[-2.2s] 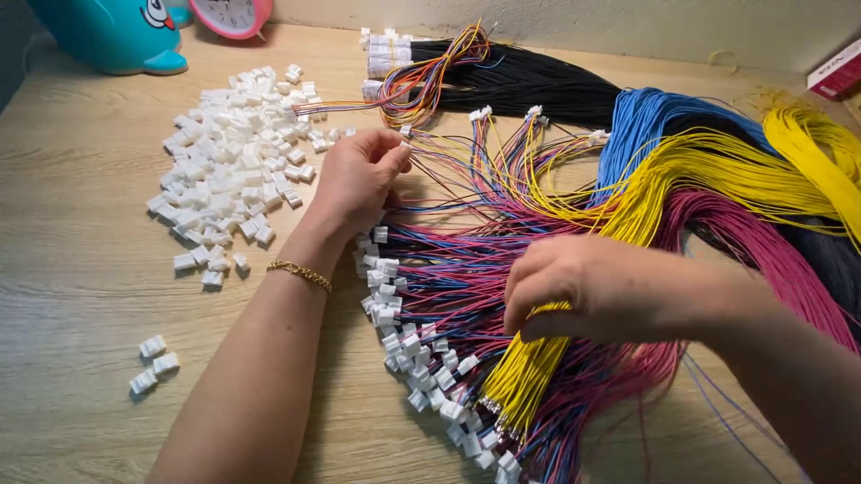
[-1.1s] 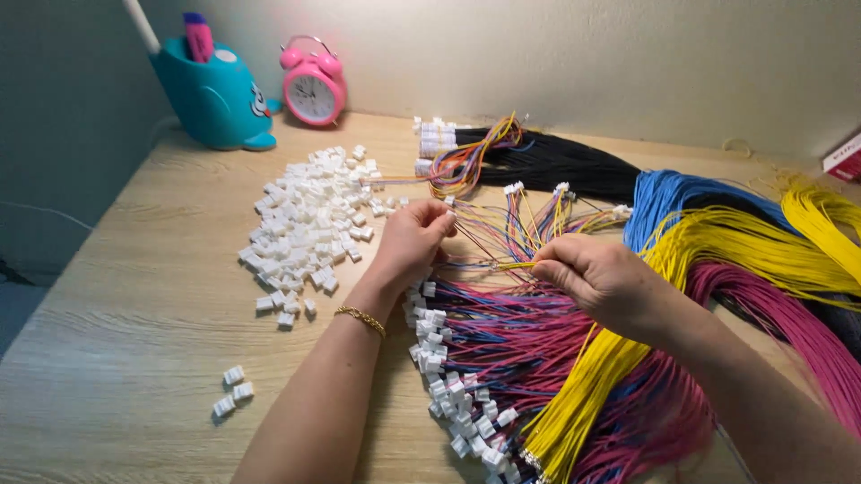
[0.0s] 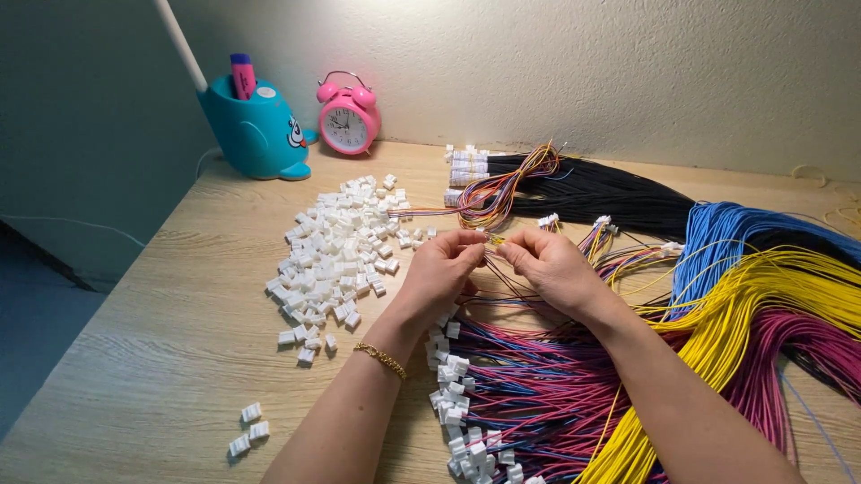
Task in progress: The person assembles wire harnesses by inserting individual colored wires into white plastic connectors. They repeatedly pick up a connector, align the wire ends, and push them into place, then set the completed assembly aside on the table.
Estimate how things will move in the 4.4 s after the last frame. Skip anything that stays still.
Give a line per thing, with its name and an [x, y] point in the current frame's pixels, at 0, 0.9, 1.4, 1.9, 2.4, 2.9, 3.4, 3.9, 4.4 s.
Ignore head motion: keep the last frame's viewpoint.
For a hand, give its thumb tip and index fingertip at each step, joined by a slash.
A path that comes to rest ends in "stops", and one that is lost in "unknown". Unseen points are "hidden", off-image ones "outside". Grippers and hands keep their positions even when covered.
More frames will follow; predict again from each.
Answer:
small bunch of yellow wires: [500, 242] [499, 247] [514, 245] [518, 249] [518, 250] [513, 253] [513, 235] [501, 245] [496, 249]
left hand: [484, 247]/[487, 239] [492, 253]/[489, 253] [482, 247]/[489, 242] [478, 247]/[488, 241] [479, 246]/[487, 241] [484, 249]/[493, 246] [483, 248]/[487, 246] [471, 239]/[470, 230] [488, 249]/[487, 240]

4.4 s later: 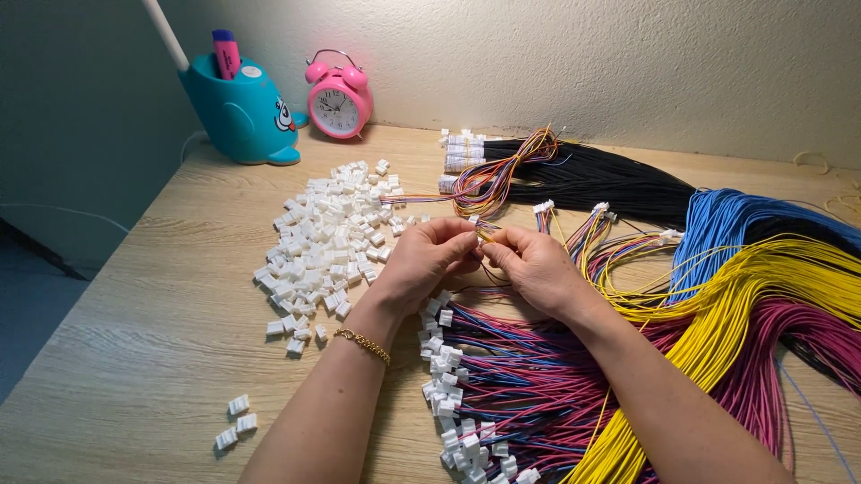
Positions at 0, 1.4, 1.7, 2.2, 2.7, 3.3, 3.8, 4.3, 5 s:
small bunch of yellow wires: [491, 237] [506, 238] [507, 238] [511, 237] [509, 239] [504, 227] [497, 233] [506, 229] [520, 227]
white connector with colored wires: [479, 239] [476, 234] [477, 234] [479, 234] [482, 235] [470, 227] [486, 229] [486, 227] [513, 199]
left hand: [482, 237]/[482, 228] [470, 224]/[478, 221] [473, 226]/[478, 220] [476, 229]/[479, 222] [478, 232]/[482, 225] [477, 230]/[477, 212] [488, 240]/[487, 233] [480, 228]/[483, 220] [463, 267]/[466, 268]
right hand: [486, 245]/[483, 255] [492, 248]/[490, 250] [489, 246]/[492, 251] [489, 247]/[493, 250] [487, 244]/[488, 246] [494, 231]/[487, 232] [486, 247]/[476, 252] [493, 236]/[494, 232] [511, 232]/[512, 239]

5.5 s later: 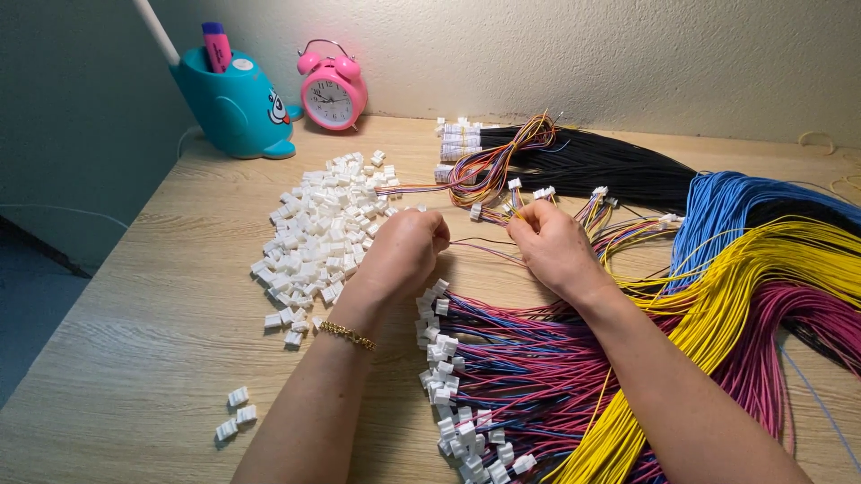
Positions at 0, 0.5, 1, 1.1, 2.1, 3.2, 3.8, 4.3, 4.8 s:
small bunch of yellow wires: [519, 212] [511, 215] [482, 222] [490, 221] [502, 225] [498, 227] [469, 240] [500, 236] [491, 233]
white connector with colored wires: [514, 184] [492, 187] [488, 187] [488, 187] [479, 195] stops
white connector with colored wires: [443, 242] [450, 210] [463, 216] [465, 216] [474, 229] [478, 234] [459, 231] [471, 210] [470, 208]
white connector with colored wires: hidden hidden hidden hidden hidden hidden hidden [439, 288] [464, 243]
left hand: [443, 243]/[444, 245] [449, 207]/[454, 201] [462, 204]/[467, 204] [460, 205]/[467, 207] [468, 209]/[478, 216] [478, 215]/[480, 227] [469, 205]/[469, 209] [454, 283]/[459, 271] [472, 244]/[472, 239]
right hand: [512, 221]/[512, 225] [499, 221]/[497, 222] [472, 226]/[469, 225] [478, 226]/[478, 221] [487, 233]/[486, 233] [487, 236]/[484, 237] [462, 245]/[457, 255] [497, 232]/[488, 237] [490, 237]/[477, 237]

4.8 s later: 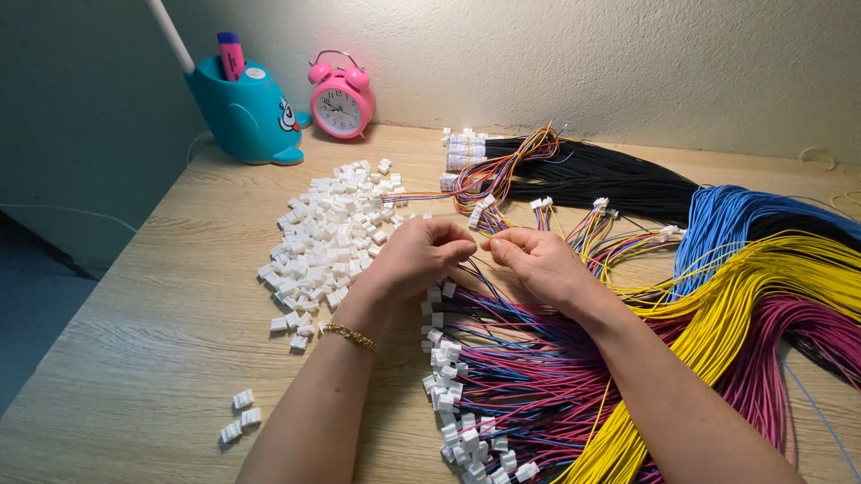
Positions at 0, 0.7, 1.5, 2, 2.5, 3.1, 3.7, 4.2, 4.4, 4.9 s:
white connector with colored wires: [468, 251] [484, 235] [471, 245] [472, 244] [472, 244] [473, 243] [479, 237] stops
left hand: [476, 252]/[476, 247] [485, 233]/[489, 236] [471, 228]/[477, 226] [470, 226]/[475, 221] [471, 224]/[474, 220] [471, 226]/[472, 221] [478, 226]/[475, 223] [477, 236]/[475, 222] [471, 242]/[476, 225] [483, 239]/[486, 233]

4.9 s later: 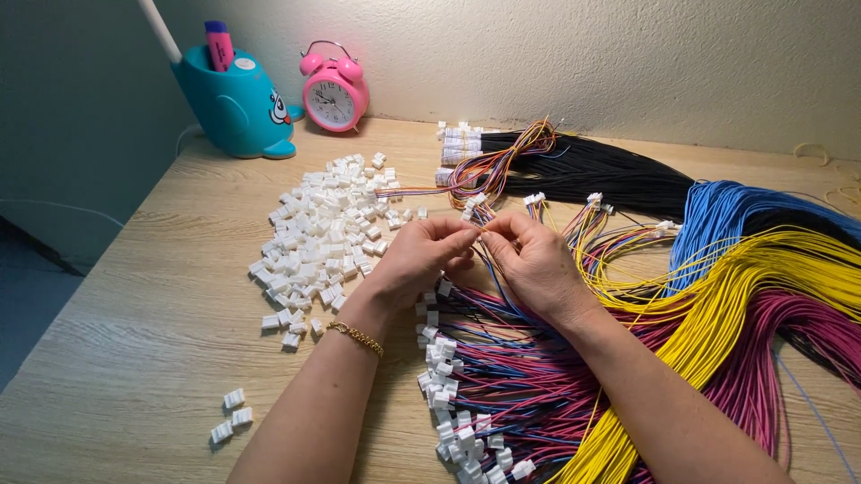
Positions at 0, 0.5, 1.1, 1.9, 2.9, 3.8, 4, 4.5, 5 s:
small bunch of yellow wires: [490, 235] [523, 223] [488, 243] [489, 244] [489, 246] [490, 246] hidden hidden hidden
white connector with colored wires: [480, 231] [509, 214] [475, 228] [484, 232] [484, 236] hidden hidden hidden hidden
white connector with colored wires: hidden [471, 246] [469, 241] [469, 241] [468, 240] [476, 243] [472, 229] hidden hidden
white connector with colored wires: hidden hidden hidden hidden hidden hidden [447, 287] [448, 283] [463, 257]
left hand: [479, 234]/[482, 228] [474, 241]/[473, 222] [467, 239]/[468, 214] [468, 241]/[468, 216] [465, 235]/[465, 212] [476, 237]/[469, 215] [476, 233]/[467, 212] [461, 219]/[468, 207] [473, 228]/[483, 225]
right hand: [484, 232]/[482, 230] [511, 220]/[518, 216] [484, 239]/[477, 236] [487, 244]/[491, 244] [489, 249]/[489, 248] [483, 235]/[483, 234] [471, 258]/[454, 254] [473, 286]/[479, 292] [487, 261]/[488, 275]

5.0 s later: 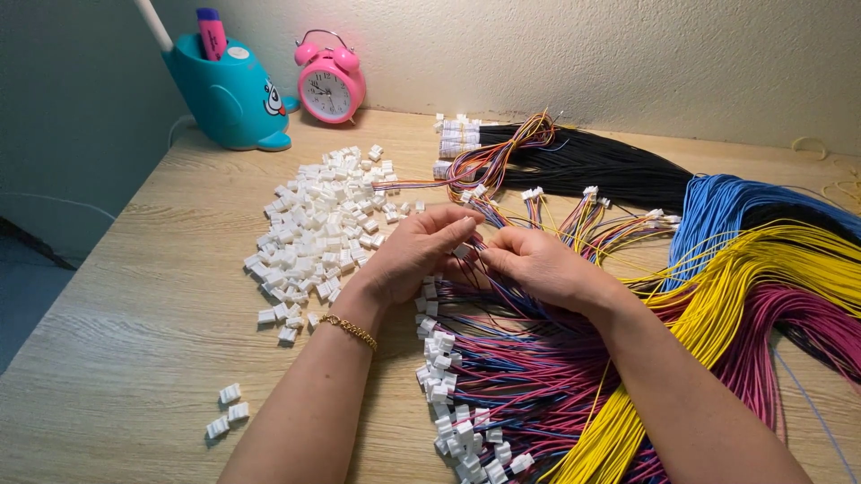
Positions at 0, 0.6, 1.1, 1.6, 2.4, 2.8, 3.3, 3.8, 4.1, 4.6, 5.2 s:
small bunch of yellow wires: hidden hidden [596, 447] [591, 377] [492, 221] [485, 213] [502, 223] [500, 220] [504, 214] [517, 209] [507, 221]
left hand: [472, 221]/[482, 218] [479, 223]/[485, 222] [478, 224]/[482, 229] [469, 224]/[479, 217] [464, 232]/[482, 201] [460, 238]/[475, 187] [472, 226]/[480, 222] [475, 223]/[480, 220] [473, 221]/[477, 222] [471, 219]/[478, 213] [466, 217]/[472, 216]
right hand: [485, 254]/[487, 268] [506, 247]/[500, 246] [582, 460]/[590, 462] [609, 380]/[596, 388] [501, 228]/[505, 251] [488, 225]/[490, 238] [496, 234]/[498, 240] [488, 229]/[492, 234] [487, 224]/[492, 230] [482, 225]/[486, 228] [490, 233]/[490, 238]

